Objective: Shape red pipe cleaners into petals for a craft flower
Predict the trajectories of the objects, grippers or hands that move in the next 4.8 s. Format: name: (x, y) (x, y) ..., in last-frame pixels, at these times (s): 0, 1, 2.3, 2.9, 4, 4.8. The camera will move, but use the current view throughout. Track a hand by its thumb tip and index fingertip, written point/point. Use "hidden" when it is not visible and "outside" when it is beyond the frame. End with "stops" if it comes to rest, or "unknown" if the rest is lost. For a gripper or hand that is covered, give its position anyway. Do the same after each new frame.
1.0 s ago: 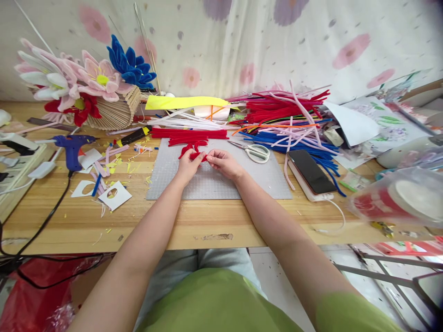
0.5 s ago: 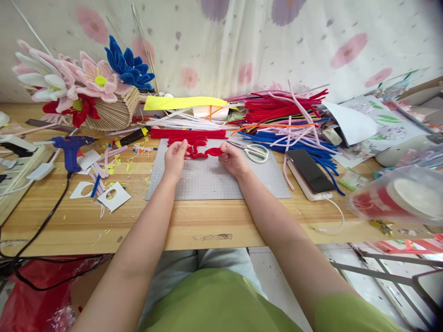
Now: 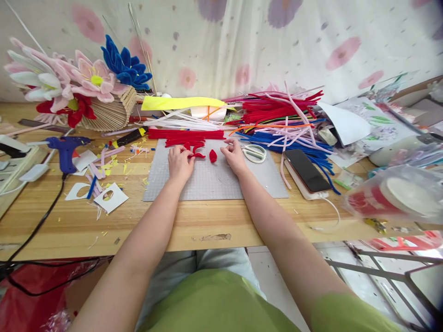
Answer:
red pipe cleaner petal: (213, 156) (217, 161) (215, 155) (223, 148) (229, 152) (231, 153)
red pipe cleaner petal: (197, 156) (213, 155) (207, 156) (220, 150) stops
red pipe cleaner petal: (188, 148) (188, 148) (193, 153) (206, 153) (213, 149) (213, 149)
short red pipe cleaner: (187, 144) (187, 144) (187, 144) (187, 144) (193, 144) (202, 156)
left hand: (193, 157)/(193, 156) (215, 166)/(211, 166) (190, 159)/(191, 149) (202, 158)/(206, 152) (186, 147)/(185, 142) (197, 156)/(201, 153)
right hand: (220, 148)/(224, 144) (214, 147)/(215, 146) (214, 158)/(207, 151) (225, 150)/(219, 148) (230, 141)/(230, 144) (204, 156)/(203, 156)

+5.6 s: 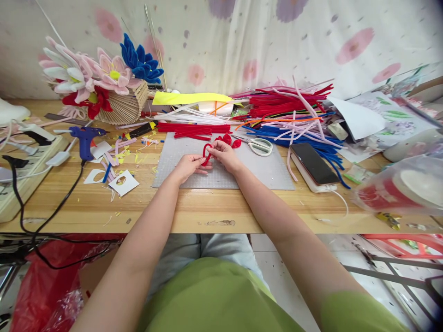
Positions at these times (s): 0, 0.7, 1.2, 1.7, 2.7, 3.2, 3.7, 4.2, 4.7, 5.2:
short red pipe cleaner: (206, 153) (206, 154) (206, 154) (208, 153) (212, 156) (214, 157) (214, 158) (198, 156) (201, 154) (201, 154)
left hand: (209, 158)/(210, 161) (214, 166)/(211, 167) (215, 168)/(211, 169) (212, 166)/(211, 165) (212, 168)/(212, 167) (217, 169)/(215, 167) (215, 160)/(213, 161) (192, 154)/(190, 155) (187, 140)/(188, 138) (189, 143)/(191, 145)
right hand: (206, 148)/(212, 150) (205, 149)/(211, 151) (204, 151)/(209, 152) (210, 144)/(203, 146) (210, 145)/(210, 147) (210, 145)/(214, 149) (211, 142)/(216, 147) (209, 142)/(206, 143) (215, 147)/(214, 137) (209, 146)/(209, 141)

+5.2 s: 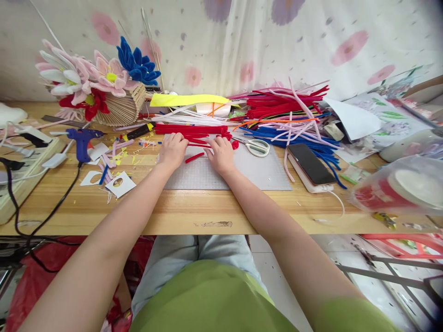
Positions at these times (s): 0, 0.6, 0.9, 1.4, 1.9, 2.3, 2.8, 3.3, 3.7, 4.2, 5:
short red pipe cleaner: (198, 144) (207, 147) (203, 150) (203, 153) (202, 153) (202, 156) (206, 157) (206, 158) (207, 160) (208, 158) (210, 155)
left hand: (187, 144)/(188, 146) (206, 155)/(204, 157) (207, 159)/(204, 161) (208, 159)/(206, 160) (208, 160)/(206, 162) (210, 164)/(206, 167) (211, 165)/(210, 165) (213, 168)/(210, 168) (214, 169)/(211, 169) (214, 166)/(212, 166) (214, 160)/(212, 162)
right hand: (206, 147)/(206, 143) (209, 141)/(209, 148) (206, 142)/(208, 149) (206, 143)/(208, 149) (205, 144)/(207, 150) (205, 148)/(204, 147) (209, 148)/(204, 152) (206, 151)/(204, 153) (206, 151)/(207, 153) (207, 147)/(208, 151) (210, 142)/(213, 147)

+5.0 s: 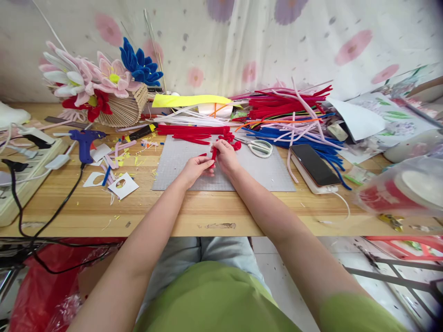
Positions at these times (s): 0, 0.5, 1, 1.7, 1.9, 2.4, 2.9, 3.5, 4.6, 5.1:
short red pipe cleaner: (214, 156) (198, 161) (201, 165) stops
short red pipe cleaner: hidden (193, 140) (198, 142) (195, 143) (194, 143) (212, 162) (210, 148) (204, 156) (210, 160) (211, 157)
left hand: (217, 160)/(214, 162) (189, 157)/(189, 157) (189, 142)/(192, 137) (182, 135)/(185, 131) (182, 133)/(186, 129) (205, 155)/(210, 154) (201, 150)/(202, 150) (208, 160)/(208, 157) (215, 166)/(215, 166) (213, 162)/(212, 161)
right hand: (212, 142)/(216, 147) (212, 146)/(213, 150) (217, 146)/(216, 149) (213, 148)/(214, 151) (215, 145)/(215, 147) (210, 156)/(210, 159) (213, 153)/(215, 153) (205, 153)/(207, 154) (210, 150)/(212, 152) (213, 149)/(218, 150)

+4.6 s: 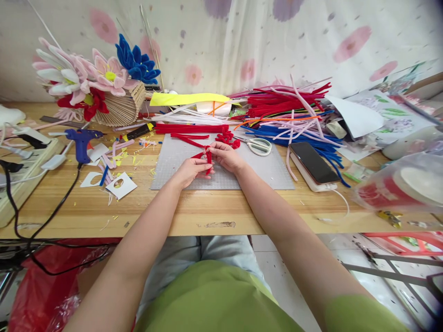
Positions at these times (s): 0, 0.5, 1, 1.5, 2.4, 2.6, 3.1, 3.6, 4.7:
short red pipe cleaner: (209, 159) (210, 156) (212, 153) (211, 153) (213, 154) (213, 155) (197, 151) (191, 146) (187, 148)
left hand: (214, 165)/(214, 164) (212, 161)/(212, 160) (214, 162)/(212, 161) (213, 163)/(211, 164) (215, 165)/(213, 164) (215, 165)/(213, 164) (195, 148)/(192, 152) (200, 150)/(197, 153) (194, 152)/(191, 154)
right hand: (209, 149)/(211, 151) (212, 148)/(217, 148) (213, 146)/(220, 148) (213, 146)/(209, 146) (212, 142)/(215, 146) (212, 142)/(217, 147) (205, 152)/(205, 153) (196, 163)/(201, 160) (205, 154)/(206, 151)

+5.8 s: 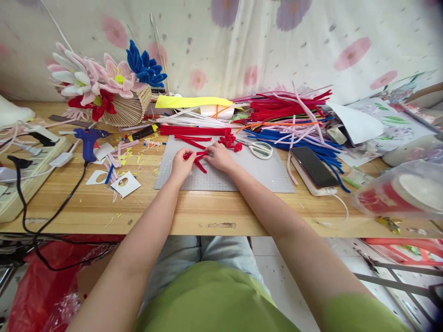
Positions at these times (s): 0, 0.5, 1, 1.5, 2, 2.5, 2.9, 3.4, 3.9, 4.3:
short red pipe cleaner: (203, 156) (210, 155) (215, 152) (217, 148) (215, 148) (216, 160) (212, 163) (212, 163) (212, 163) (199, 152)
short red pipe cleaner: (201, 167) (202, 167) (205, 167) (206, 167) (204, 166) (201, 169) (201, 168) (201, 168) (201, 168) (196, 154)
short red pipe cleaner: (188, 155) (194, 157) (195, 158) (197, 159) (196, 160) (199, 161) (199, 158) (198, 158) (198, 158) (192, 149)
left hand: (196, 154)/(194, 154) (194, 156)/(191, 153) (201, 156)/(191, 150) (207, 162)/(196, 143) (208, 161)/(199, 150) (202, 156)/(194, 148) (200, 152)/(195, 143) (198, 151)/(195, 141) (199, 150)/(195, 140) (193, 143)/(191, 137)
right hand: (205, 155)/(206, 154) (216, 151)/(219, 151) (219, 143)/(222, 144) (222, 140)/(224, 141) (209, 149)/(212, 146) (210, 149)/(212, 149) (205, 153)/(208, 152) (205, 152)/(207, 151) (205, 151)/(205, 151) (198, 158)/(195, 151)

